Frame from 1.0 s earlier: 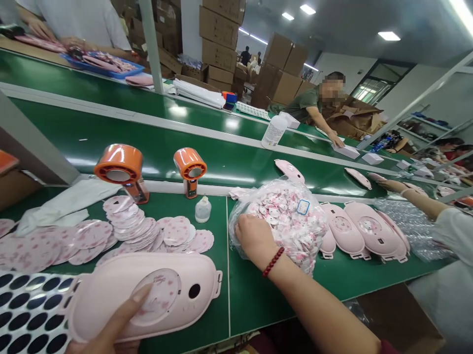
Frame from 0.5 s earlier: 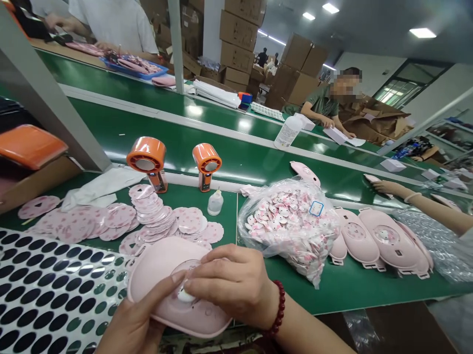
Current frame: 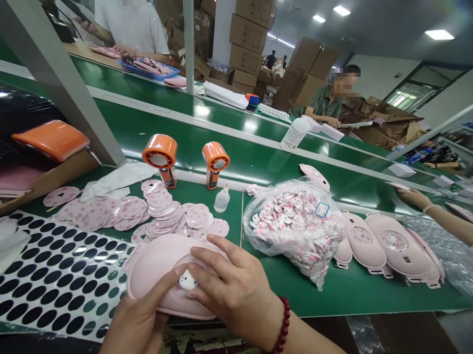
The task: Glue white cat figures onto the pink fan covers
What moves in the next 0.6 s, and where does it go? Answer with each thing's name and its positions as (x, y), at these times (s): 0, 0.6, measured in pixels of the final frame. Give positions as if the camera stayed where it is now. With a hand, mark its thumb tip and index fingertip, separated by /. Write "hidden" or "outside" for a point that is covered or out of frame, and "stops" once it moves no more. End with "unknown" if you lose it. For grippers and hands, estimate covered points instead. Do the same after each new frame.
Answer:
white cat figure: (188, 280) (184, 272)
right hand: (192, 288)/(188, 269) (189, 287)/(189, 253)

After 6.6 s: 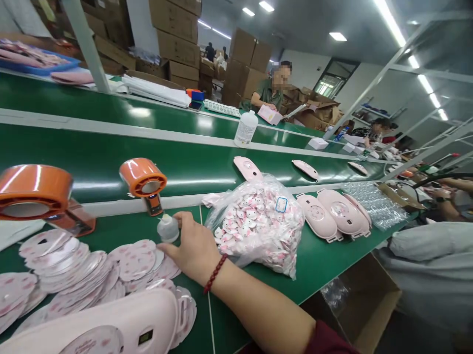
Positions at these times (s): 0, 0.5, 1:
right hand: (160, 245)/(175, 217) (217, 236)/(220, 238) outside/(136, 345)

